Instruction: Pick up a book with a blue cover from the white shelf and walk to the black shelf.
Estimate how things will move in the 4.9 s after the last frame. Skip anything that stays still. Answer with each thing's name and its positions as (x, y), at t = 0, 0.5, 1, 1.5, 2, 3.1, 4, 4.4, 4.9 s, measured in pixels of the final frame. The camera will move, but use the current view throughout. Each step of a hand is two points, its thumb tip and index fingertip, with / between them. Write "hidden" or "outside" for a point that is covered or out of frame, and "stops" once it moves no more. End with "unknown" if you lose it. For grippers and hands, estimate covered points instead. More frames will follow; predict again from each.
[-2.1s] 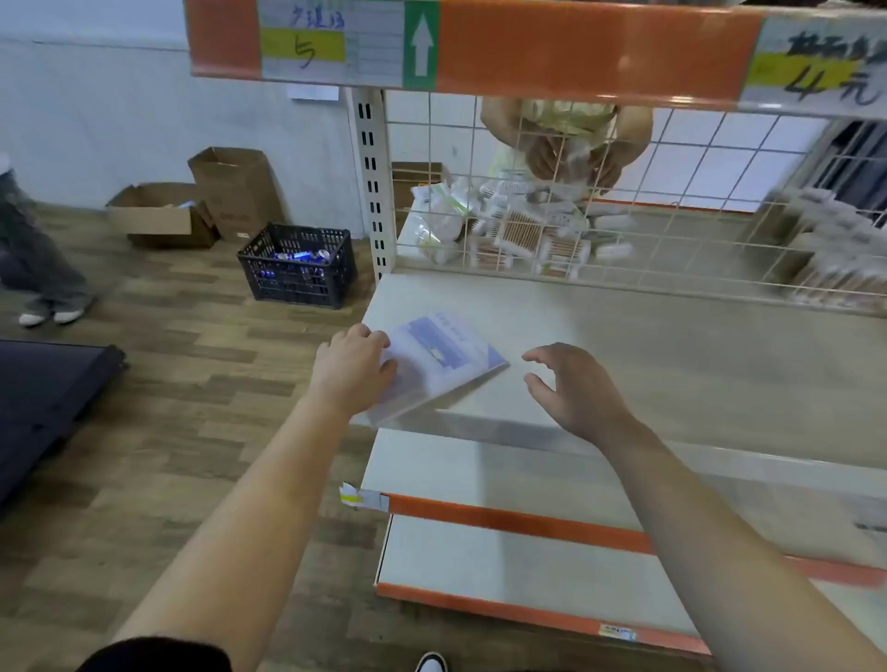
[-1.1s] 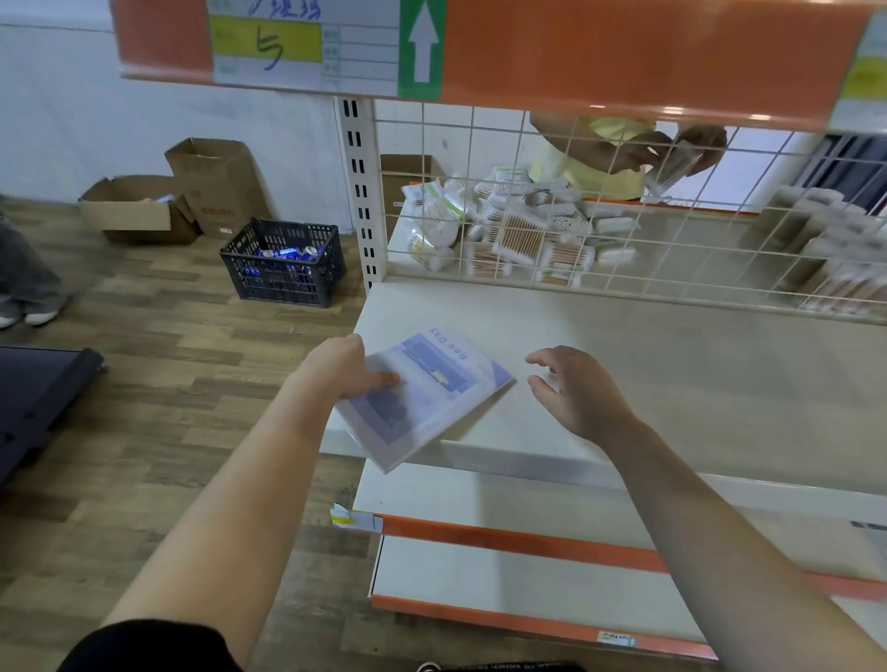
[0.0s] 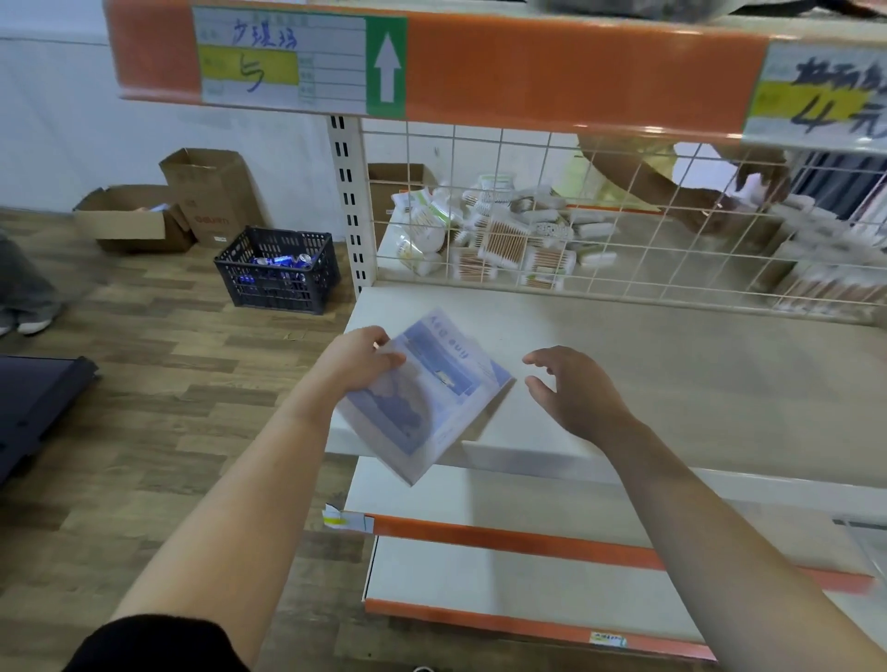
blue 'fine Day' book: (423, 395) (294, 435) outside hidden hidden hidden hidden outside outside
left hand: (400, 354)/(386, 350) (258, 390)/(254, 374) outside unknown
right hand: (531, 380)/(526, 361) (449, 395)/(435, 374) (116, 631)/(93, 609) outside outside unknown

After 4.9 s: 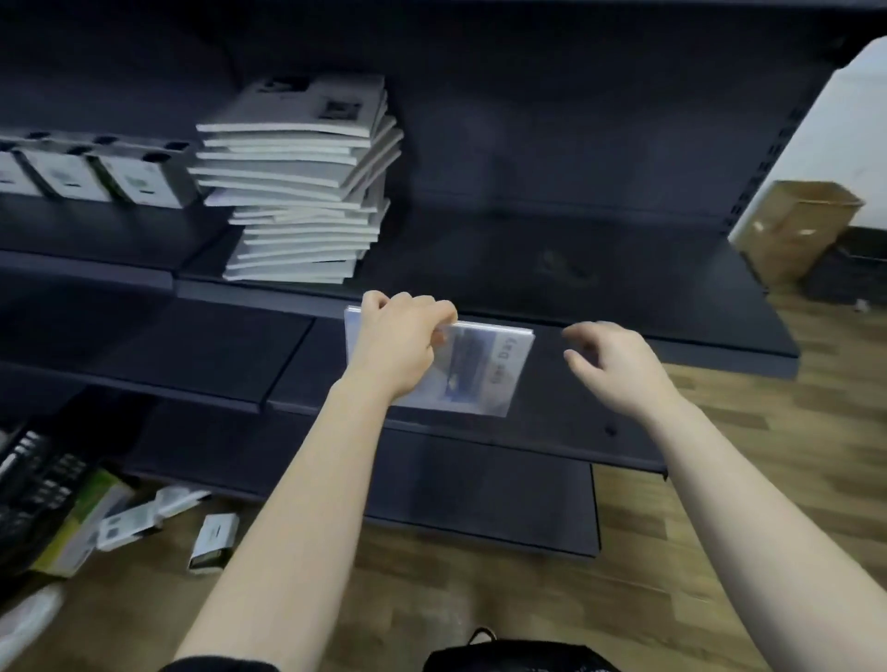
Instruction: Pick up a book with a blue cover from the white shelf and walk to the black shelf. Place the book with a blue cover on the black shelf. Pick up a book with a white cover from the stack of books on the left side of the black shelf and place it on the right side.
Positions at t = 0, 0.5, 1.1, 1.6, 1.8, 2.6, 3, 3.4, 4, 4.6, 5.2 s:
blue 'fine Day' book: (438, 363) (475, 327) (490, 268) (491, 260) (481, 263) (480, 260) (483, 254) (482, 248) (485, 244) (476, 243) (476, 243)
left hand: (418, 327)/(443, 331) (484, 273)/(495, 278) (455, 252)/(405, 196) (457, 250)/(455, 245) (448, 243)/(438, 239) (459, 249)/(454, 235) (467, 243)/(447, 234) (482, 262)/(449, 239) (484, 256)/(450, 228) (461, 215)/(462, 221) (331, 105)/(330, 96)
right hand: (571, 355)/(564, 336) (510, 287)/(511, 288) (524, 265)/(520, 264) (524, 261)/(518, 271) (542, 254)/(533, 260) (568, 286)/(563, 279) (563, 292)/(564, 283) (564, 292)/(565, 281) (563, 292)/(565, 281) (561, 272)/(556, 262) (469, 184)/(459, 174)

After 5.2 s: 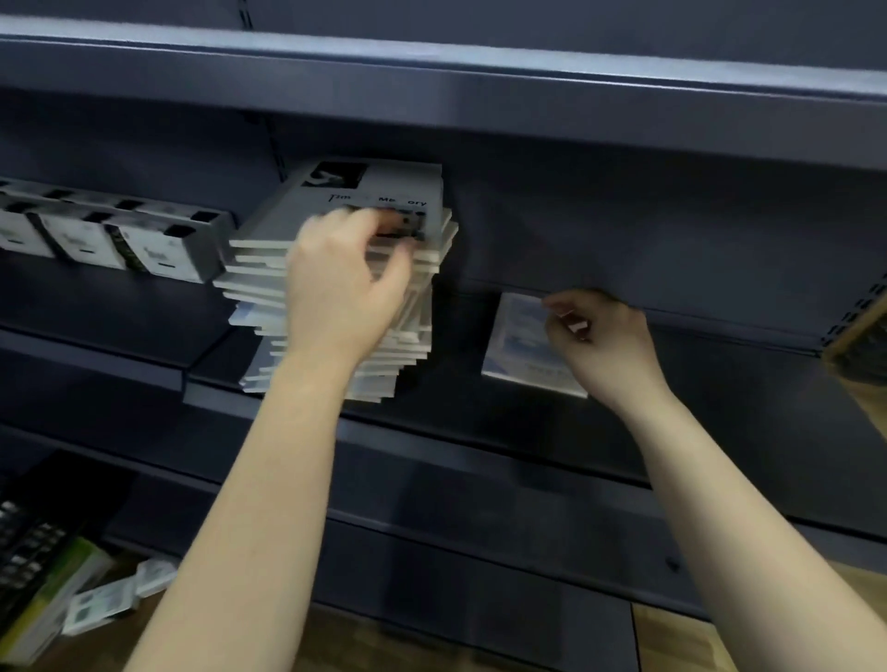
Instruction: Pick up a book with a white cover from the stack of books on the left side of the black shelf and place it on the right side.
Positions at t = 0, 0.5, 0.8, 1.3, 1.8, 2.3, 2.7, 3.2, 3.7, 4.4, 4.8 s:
white 'Time & Memory' book: (355, 198) (366, 207) (367, 208) (376, 205) (473, 231) (635, 335) (685, 393) (682, 410) (677, 397) (667, 381) (678, 384)
left hand: (404, 238)/(401, 220) (288, 208)/(243, 244) (298, 210)/(258, 230) (303, 194)/(274, 176) (401, 236)/(386, 214) (586, 369)/(569, 349) (579, 396)/(563, 407) (559, 403)/(545, 407) (556, 405)/(544, 408) (556, 407)/(543, 407) (550, 411)/(543, 408)
right hand: (555, 319)/(541, 304) (467, 290)/(463, 278) (470, 307)/(467, 295) (493, 323)/(485, 309) (593, 338)/(579, 327) (718, 377)/(710, 376) (774, 436)/(776, 419) (710, 490)/(741, 431) (701, 472)/(717, 427) (689, 448)/(705, 425) (700, 450)/(716, 431)

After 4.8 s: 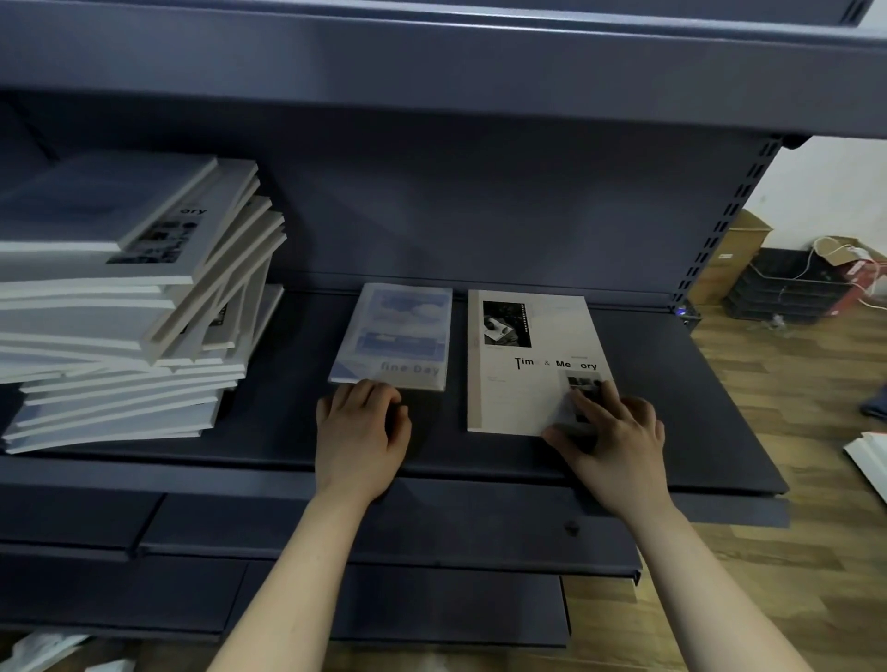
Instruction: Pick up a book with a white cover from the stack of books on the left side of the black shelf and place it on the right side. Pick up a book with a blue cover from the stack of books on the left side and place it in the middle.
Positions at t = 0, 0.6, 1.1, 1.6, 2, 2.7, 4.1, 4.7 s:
blue 'Weather' book with lighthouse: (86, 198) (86, 198) (86, 198) (98, 190) (185, 186) (417, 316) (393, 330) (395, 329)
left hand: (398, 413)/(392, 411) (364, 362)/(366, 350) outside (19, 201)/outside (62, 165)/(69, 158) (331, 364)/(339, 356) (315, 384)/(316, 364) (330, 374)/(345, 355)
right hand: (548, 431)/(570, 406) (511, 407)/(514, 386) (385, 395)/(378, 379) (370, 398)/(366, 384) (406, 381)/(392, 367) (451, 348)/(447, 346) (389, 378)/(395, 348) (422, 380)/(419, 371)

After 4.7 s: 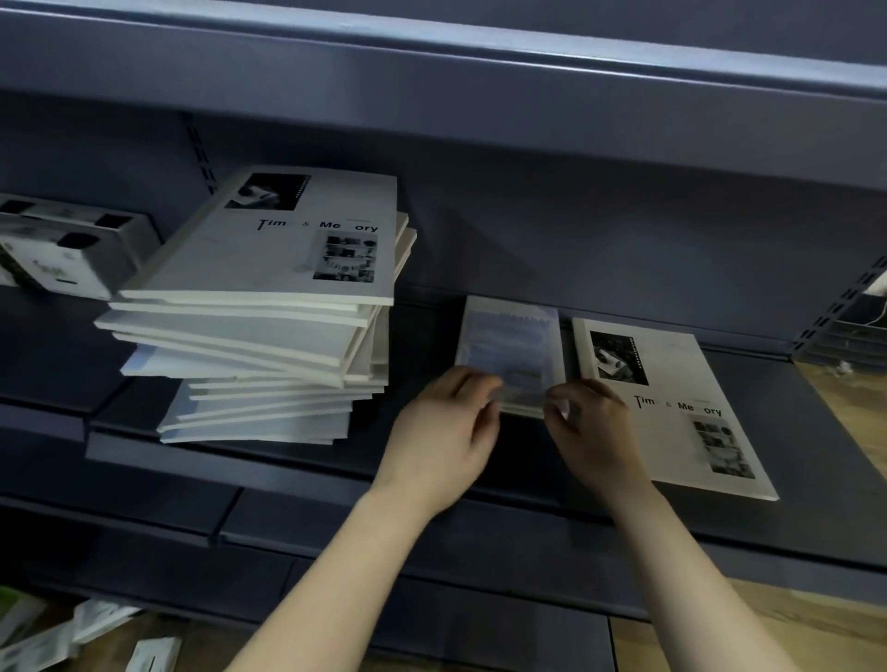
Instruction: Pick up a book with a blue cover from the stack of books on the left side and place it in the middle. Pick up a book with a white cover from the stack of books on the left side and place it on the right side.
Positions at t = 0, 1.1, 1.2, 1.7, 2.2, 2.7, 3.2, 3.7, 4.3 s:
second white 'Time & Memory' book: (281, 231) (297, 232) (300, 227) (365, 241) (591, 312) (688, 400) (666, 420) (665, 406) (657, 397)
left hand: (498, 404)/(500, 383) (238, 254)/(171, 264) (219, 240)/(166, 228) (258, 265)/(243, 238) (511, 369)/(499, 344) (565, 434)/(549, 438) (558, 436)/(537, 436) stops
right hand: (549, 411)/(545, 401) (499, 462)/(495, 449) (498, 470)/(494, 454) (512, 460)/(506, 439) (682, 400)/(659, 379) (785, 460)/(773, 436) (745, 486)/(753, 459) (698, 506)/(715, 455) (690, 489)/(705, 438)

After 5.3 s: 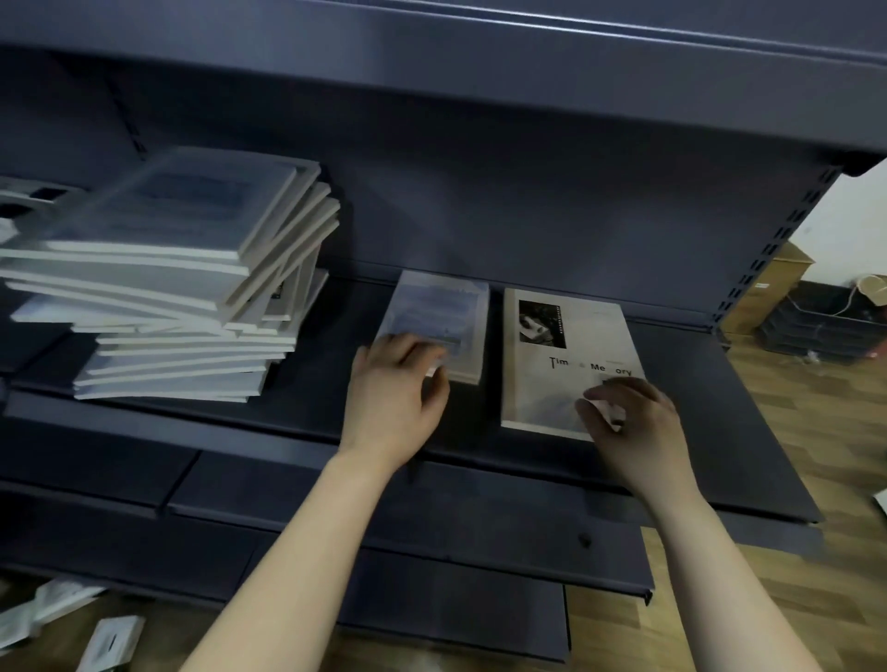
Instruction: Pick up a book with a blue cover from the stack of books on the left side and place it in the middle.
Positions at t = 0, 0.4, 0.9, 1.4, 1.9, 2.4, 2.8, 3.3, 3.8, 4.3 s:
blue 'Moment' book with sailboat: (187, 202) (187, 202) (206, 205) (240, 192) (425, 303) (424, 336) (418, 330) (410, 302) (401, 294) (395, 290)
left hand: (438, 371)/(438, 359) (203, 233)/(214, 228) (134, 204)/(75, 225) (132, 177)/(123, 159) (367, 324)/(363, 311) (354, 365)/(360, 352) stops
right hand: (578, 406)/(584, 401) (465, 407)/(459, 405) (435, 420)/(427, 412) (431, 410)/(421, 401) (474, 352)/(472, 338) (470, 365)/(468, 356) (435, 395)/(457, 364) (430, 365)/(446, 350) (424, 359)/(449, 354) (445, 372)/(455, 353)

